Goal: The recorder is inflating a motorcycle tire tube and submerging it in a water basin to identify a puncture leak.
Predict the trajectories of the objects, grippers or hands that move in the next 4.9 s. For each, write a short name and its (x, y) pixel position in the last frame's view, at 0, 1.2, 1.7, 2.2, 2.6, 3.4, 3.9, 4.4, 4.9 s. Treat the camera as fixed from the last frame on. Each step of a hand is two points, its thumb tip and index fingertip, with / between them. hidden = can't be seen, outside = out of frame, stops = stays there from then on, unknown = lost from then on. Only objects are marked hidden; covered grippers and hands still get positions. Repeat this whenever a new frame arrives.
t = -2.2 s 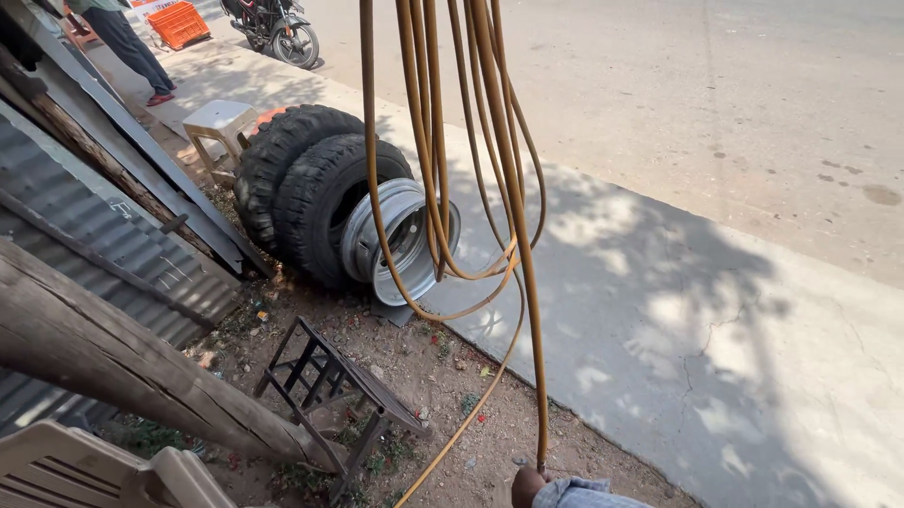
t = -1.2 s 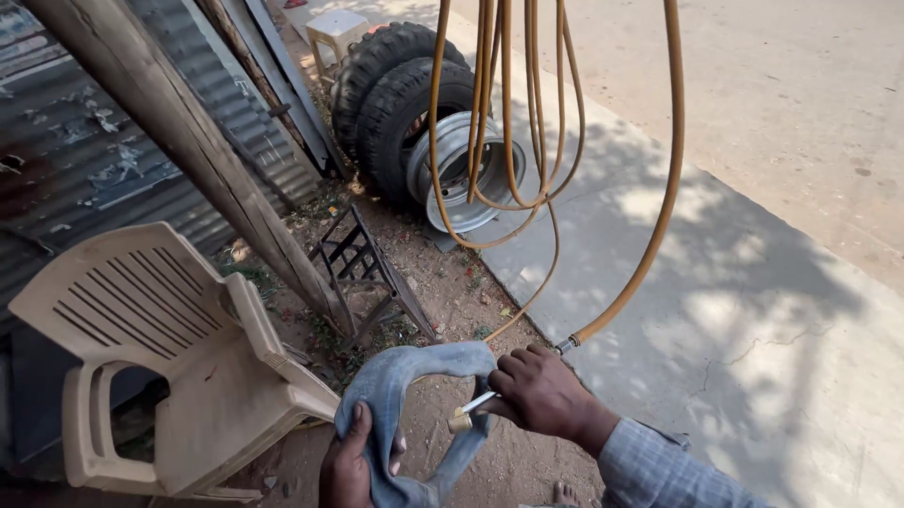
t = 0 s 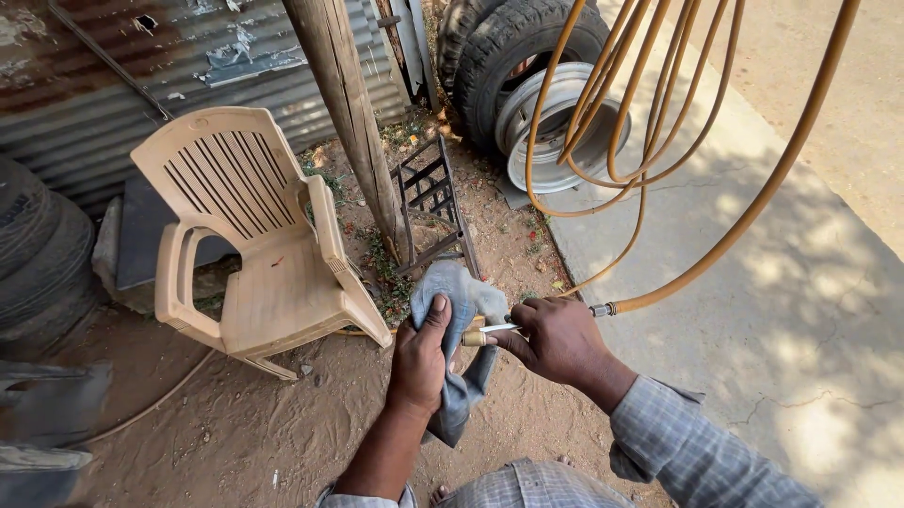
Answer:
grey rubber inner tube: (455, 332) (539, 177) (579, 226) (554, 222) (559, 216) (477, 253) (345, 495) outside outside
orange air hose with nozzle: (636, 302) (694, 224) (757, 288) (728, 283) (735, 298) (719, 316) (647, 258) hidden hidden
left hand: (439, 294)/(460, 296) (506, 253)/(528, 255) (548, 262)/(565, 259) (529, 257)/(548, 258) (533, 257)/(553, 254) (458, 294)/(486, 283) outside/(198, 441) outside outside
right hand: (491, 338)/(525, 328) (564, 295)/(591, 281) (601, 313)/(632, 308) (582, 308)/(612, 301) (580, 315)/(612, 311) (592, 356)/(612, 346) (530, 299)/(507, 314) (366, 285)/(364, 290) (167, 335)/(175, 329)

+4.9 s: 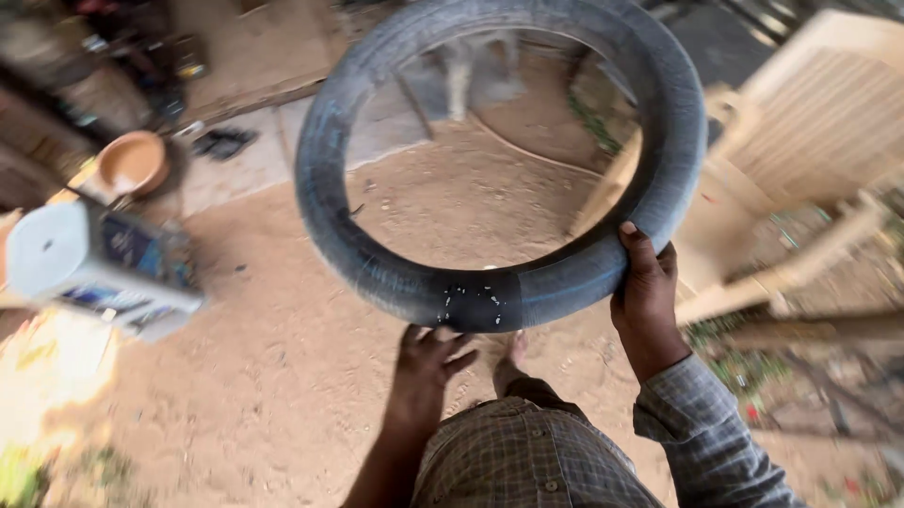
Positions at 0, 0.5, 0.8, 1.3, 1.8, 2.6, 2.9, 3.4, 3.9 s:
grey rubber inner tube: (473, 301) (350, 230) (310, 201) (287, 130) (229, 70) (109, 5) outside outside outside
left hand: (443, 334)/(434, 309) (341, 240)/(317, 233) (280, 205)/(268, 201) (210, 117)/(246, 130) (178, 74)/(185, 86) (20, 25)/outside (5, 7)/outside outside outside
right hand: (634, 230)/(635, 221) (463, 160)/(475, 143) (425, 135)/(431, 127) (382, 70)/(387, 63) outside outside outside outside outside

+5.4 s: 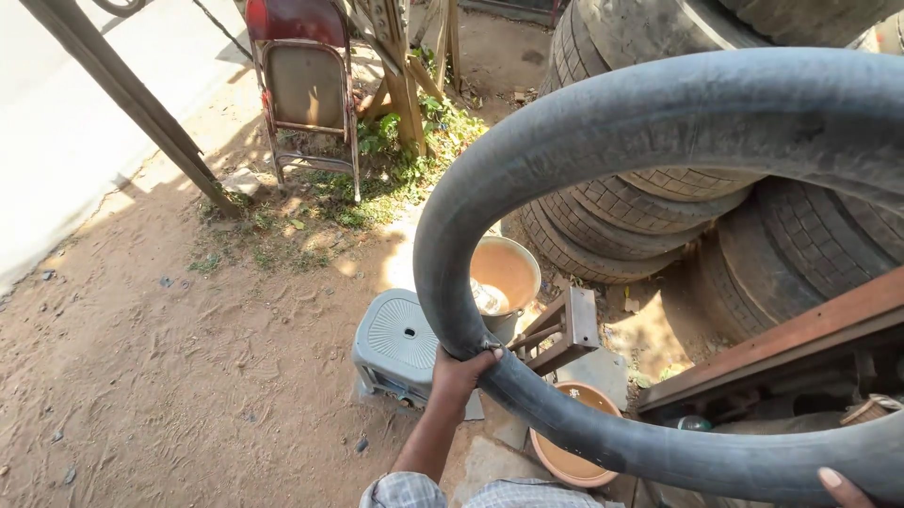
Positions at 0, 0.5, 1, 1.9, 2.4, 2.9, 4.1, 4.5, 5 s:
grey rubber inner tube: (579, 430) (591, 437) (591, 410) (614, 410) (617, 416) (614, 414) (609, 411) (608, 410) (594, 412)
left hand: (497, 354)/(469, 333) (510, 360)/(475, 342) (517, 346)/(484, 317) (511, 340)/(480, 311) (520, 335)/(483, 308) (519, 329)/(486, 309) (534, 370)/(515, 367) (537, 370)/(516, 368) (559, 379)/(554, 364)

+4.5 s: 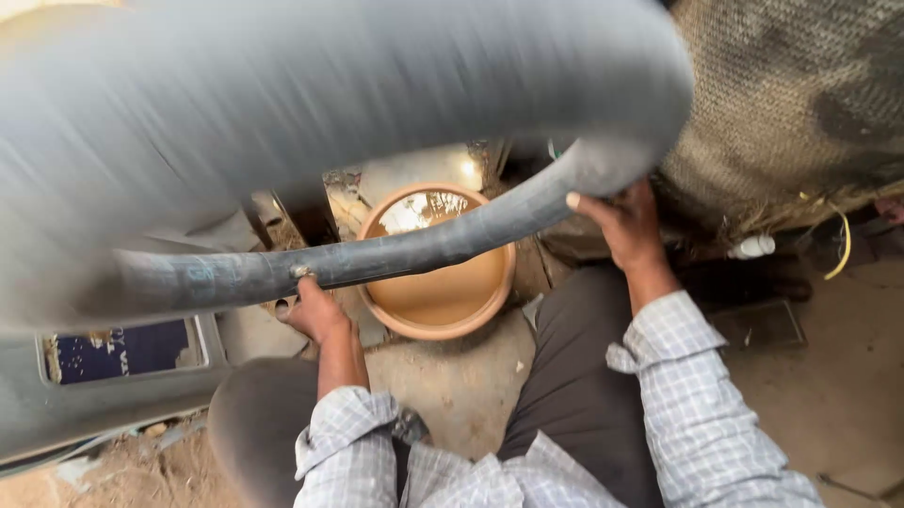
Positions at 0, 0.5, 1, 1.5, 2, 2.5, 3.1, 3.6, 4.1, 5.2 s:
grey rubber inner tube: (438, 246) (421, 266) (438, 255) (437, 258) (431, 263) (432, 261) (429, 260) (431, 260) (431, 261) (441, 262)
left hand: (306, 274)/(284, 294) (341, 260)/(319, 244) (396, 275)/(394, 235) (408, 270)/(383, 245) (407, 271)/(382, 252) (407, 271)/(381, 254) (407, 272)/(380, 255) (410, 271)/(381, 255) (409, 272)/(381, 255) (375, 262)/(374, 240)
right hand: (572, 203)/(598, 151) (557, 209)/(591, 153) (556, 203)/(598, 161) (490, 262)/(505, 254) (462, 269)/(470, 239) (458, 269)/(465, 242) (457, 268)/(465, 240) (457, 268)/(465, 241) (458, 269)/(465, 241) (524, 277)/(534, 253)

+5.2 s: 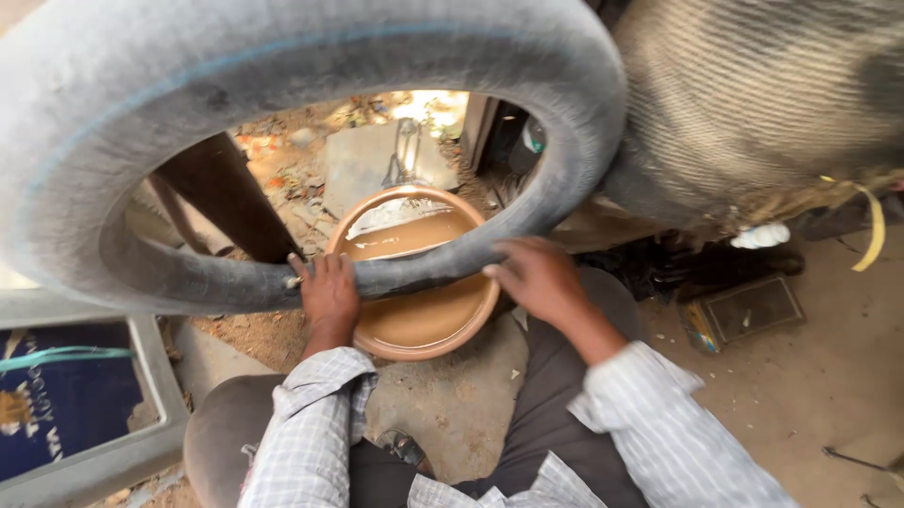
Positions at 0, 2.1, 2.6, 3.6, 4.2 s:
grey rubber inner tube: (410, 271) hidden (443, 214) (368, 295) (260, 105)
right hand: (488, 278)/(495, 253) (770, 335)/(769, 333) (726, 355)/(748, 362) (780, 345)/(780, 350) (751, 233)/(739, 224)

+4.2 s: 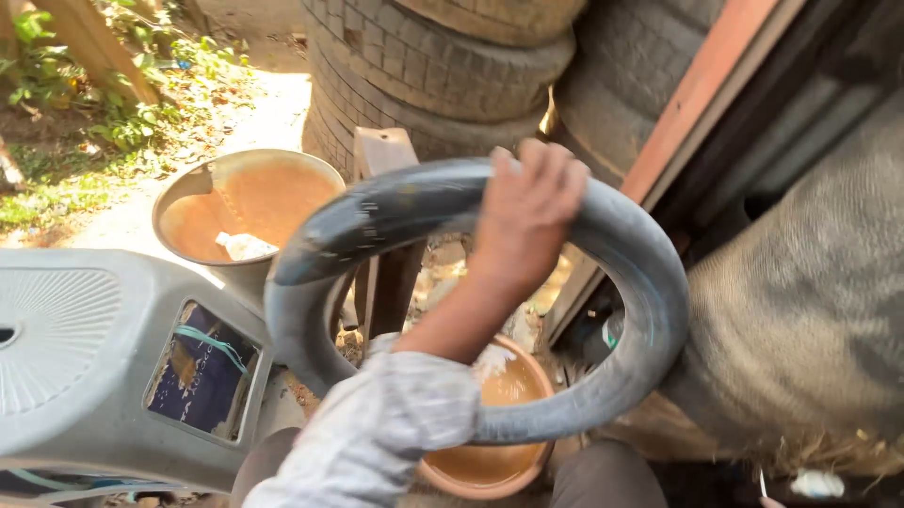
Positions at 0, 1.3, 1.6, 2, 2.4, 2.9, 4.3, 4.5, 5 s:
grey rubber inner tube: (424, 200) (397, 178) (395, 182) (403, 190) stops
thin metal pick tool: hidden (473, 247) (486, 170) (466, 136) stops
left hand: (557, 203)/(569, 165) (442, 290)/(448, 279) (351, 231)/(326, 215) (371, 247)/(315, 207) stops
right hand: (778, 472)/(768, 459) (462, 272)/(463, 237) (466, 176)/(451, 178) (446, 151)/(436, 149) (442, 158)/(431, 155) stops

